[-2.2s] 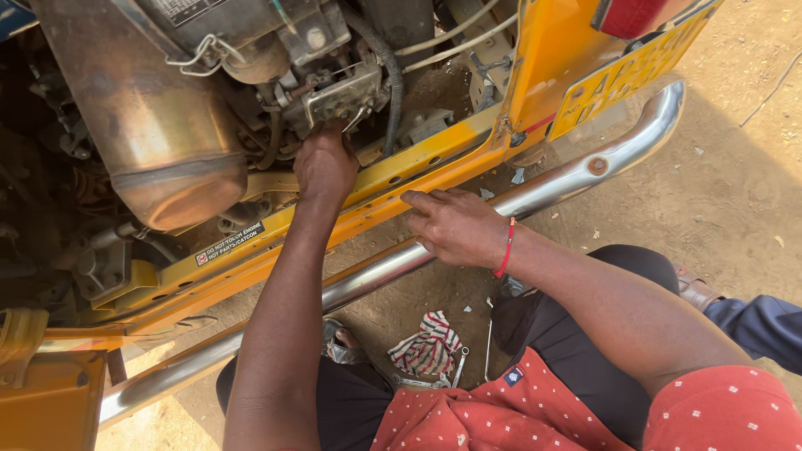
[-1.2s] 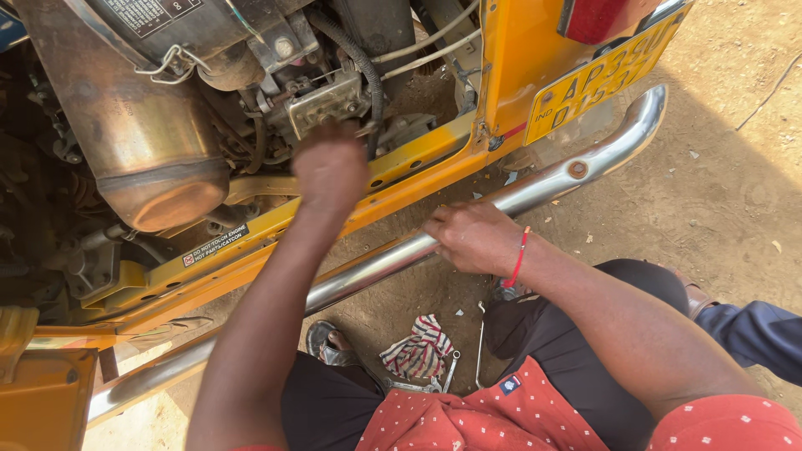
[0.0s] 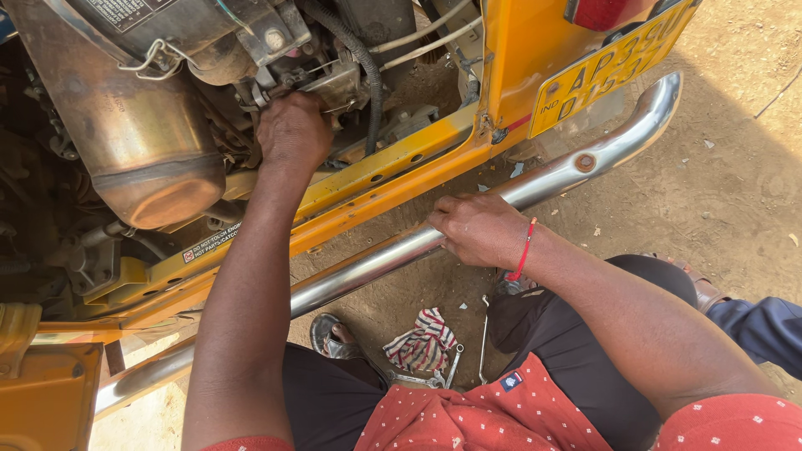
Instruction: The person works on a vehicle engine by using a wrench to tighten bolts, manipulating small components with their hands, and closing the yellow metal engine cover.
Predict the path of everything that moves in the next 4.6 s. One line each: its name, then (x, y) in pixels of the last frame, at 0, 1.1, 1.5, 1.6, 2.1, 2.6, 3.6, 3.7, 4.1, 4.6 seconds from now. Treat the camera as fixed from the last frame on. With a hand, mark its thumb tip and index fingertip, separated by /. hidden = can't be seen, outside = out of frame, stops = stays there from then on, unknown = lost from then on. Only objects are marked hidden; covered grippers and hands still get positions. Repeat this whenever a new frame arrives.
small silver combination wrench: (333, 110) (376, 98) (319, 129) (334, 127) (326, 143) (334, 123) (353, 121) (352, 120) (347, 116) hidden
left hand: (325, 117)/(318, 112) (400, 125)/(400, 127) (314, 134)/(305, 135) (321, 136)/(315, 137) (322, 156)/(320, 123) (327, 135)/(332, 122) (345, 135)/(348, 136) (344, 133)/(346, 134) (335, 134)/(332, 125) (350, 80)/(362, 63)
right hand: (449, 243)/(441, 226) (451, 243)/(444, 226) (459, 246)/(454, 228) (461, 248)/(454, 229) (463, 251)/(454, 228) (462, 252)/(454, 228) (458, 252)/(453, 229) (458, 252)/(452, 228) (463, 252)/(454, 228) (465, 253)/(451, 227)

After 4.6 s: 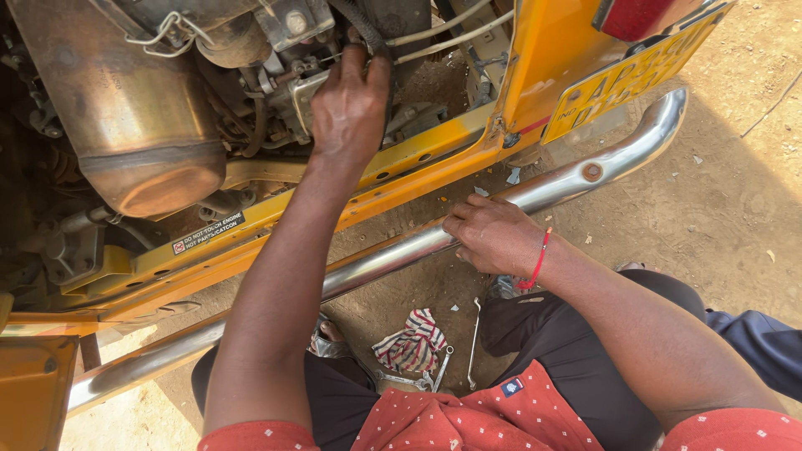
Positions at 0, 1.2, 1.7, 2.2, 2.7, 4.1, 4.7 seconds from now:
small silver combination wrench: hidden (328, 125) (349, 119) (345, 119) (356, 117) (347, 111) hidden
left hand: (357, 75)/(371, 59) (317, 133)/(307, 138) (332, 137)/(332, 118) (330, 134)/(332, 121) (346, 143)/(346, 139) (336, 141)/(327, 129) (351, 67)/(348, 64)

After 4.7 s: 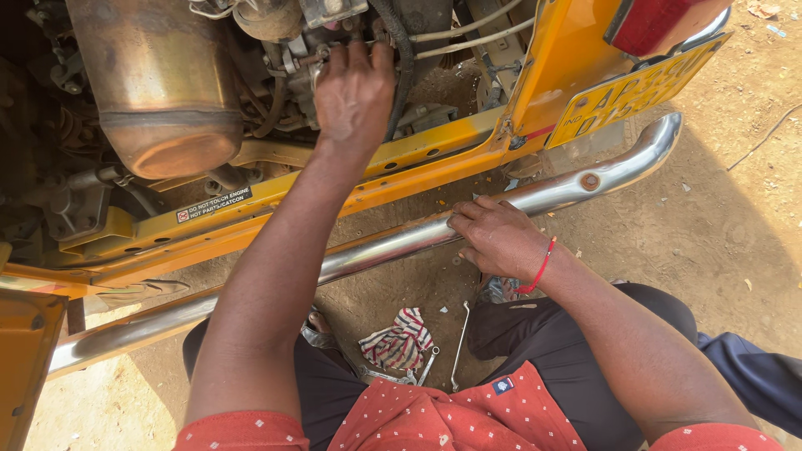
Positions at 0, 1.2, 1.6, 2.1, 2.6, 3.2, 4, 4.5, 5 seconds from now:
small silver combination wrench: hidden (364, 124) (362, 115) (371, 120) (379, 114) (382, 116) (383, 114) (384, 113) (396, 105)
left hand: (368, 55)/(366, 51) (343, 136)/(332, 140) (345, 150)/(339, 153) (362, 164)/(359, 152) (368, 158)/(366, 153) (378, 162)/(374, 149) (378, 158)/(374, 155) (378, 157)/(376, 151) (362, 149)/(361, 135)
right hand: (469, 258)/(455, 223) (388, 142)/(381, 150) (365, 118)/(359, 125) (372, 116)/(375, 123) (371, 109)/(374, 118) (372, 107)/(376, 115) (370, 104)/(376, 117) (371, 102)/(377, 112) (382, 87)/(380, 101)

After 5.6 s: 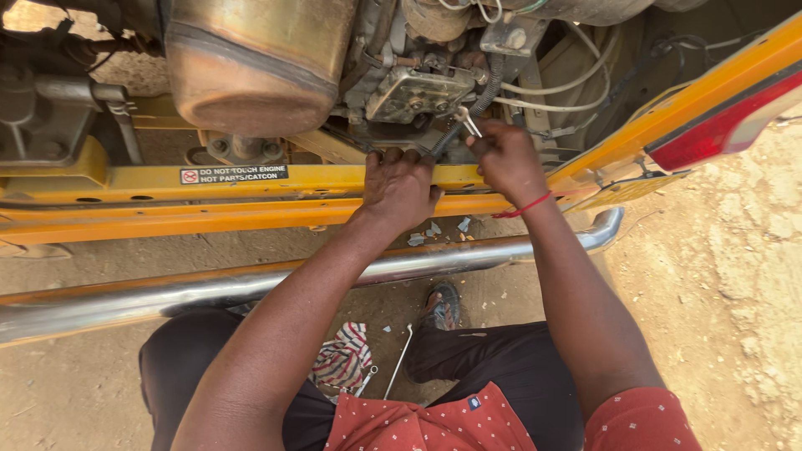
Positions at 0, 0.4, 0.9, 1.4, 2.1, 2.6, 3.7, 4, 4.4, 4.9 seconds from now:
small silver combination wrench: (474, 129) (464, 124) (466, 121) (466, 141) (457, 119) (451, 118) (457, 123) (448, 130) stops
left hand: (437, 193)/(425, 168) (425, 208)/(425, 165) (408, 203)/(424, 163) (405, 206)/(424, 166) (445, 111)/(449, 112) (447, 112)/(441, 116) (441, 110)/(444, 114) (436, 110)/(441, 113) stops
right hand: (468, 139)/(466, 127) (467, 135)/(465, 120) (466, 127)/(474, 120) (470, 128)/(466, 132) (462, 132)/(458, 132) (455, 127)/(451, 128) (468, 139)/(463, 124) (460, 141)/(453, 133) (455, 149)/(455, 139) (465, 152)/(455, 168)

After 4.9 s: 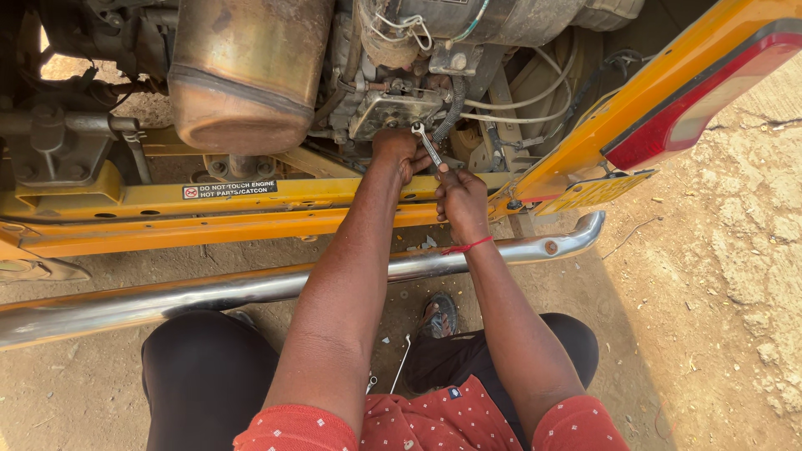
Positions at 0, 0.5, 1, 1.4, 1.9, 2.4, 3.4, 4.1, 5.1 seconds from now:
small silver combination wrench: (430, 149) (430, 154) (440, 151) (428, 149) (427, 149) (429, 151) (432, 149) (433, 149) (450, 145)
left hand: (417, 133)/(425, 133) (415, 133)/(421, 133) (415, 136)/(423, 137) (417, 135)/(421, 131) (416, 134)/(421, 132) (420, 131)/(425, 131) (419, 136)/(425, 130) (418, 137)/(424, 132) (414, 171)/(408, 141)
right hand: (445, 166)/(438, 181) (446, 167)/(444, 175) (444, 169)/(446, 183) (434, 172)/(437, 171) (429, 168)/(440, 177) (438, 164)/(430, 177) (433, 166)/(438, 179) (438, 162)/(441, 175) (447, 149)/(448, 141)

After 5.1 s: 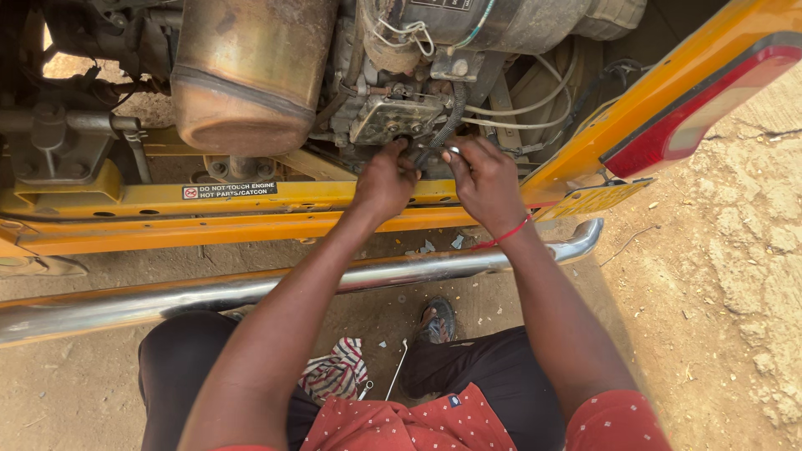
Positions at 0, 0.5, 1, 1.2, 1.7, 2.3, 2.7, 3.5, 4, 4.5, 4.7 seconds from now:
small silver combination wrench: (452, 150) (420, 91) (417, 117) (416, 115) (419, 113) (456, 117) (453, 145) (410, 158) (392, 140) (391, 133) hidden
left hand: (416, 174)/(411, 144) (364, 220)/(378, 180) (357, 231)/(377, 179) (357, 234)/(378, 181) (362, 233)/(377, 183) (363, 229)/(378, 183) (365, 226)/(380, 183) (399, 166)/(402, 163) (382, 146)/(383, 144) (382, 139)/(381, 133) (382, 127)/(383, 116)
right hand: (449, 154)/(451, 146) (421, 120)/(426, 116) (422, 122)/(423, 118) (423, 121)/(428, 119) (423, 120)/(430, 115) (475, 112)/(481, 111) (469, 145)/(473, 146) (411, 231)/(411, 209) (420, 259)/(418, 242) (422, 268)/(419, 249) (422, 270)/(420, 253)

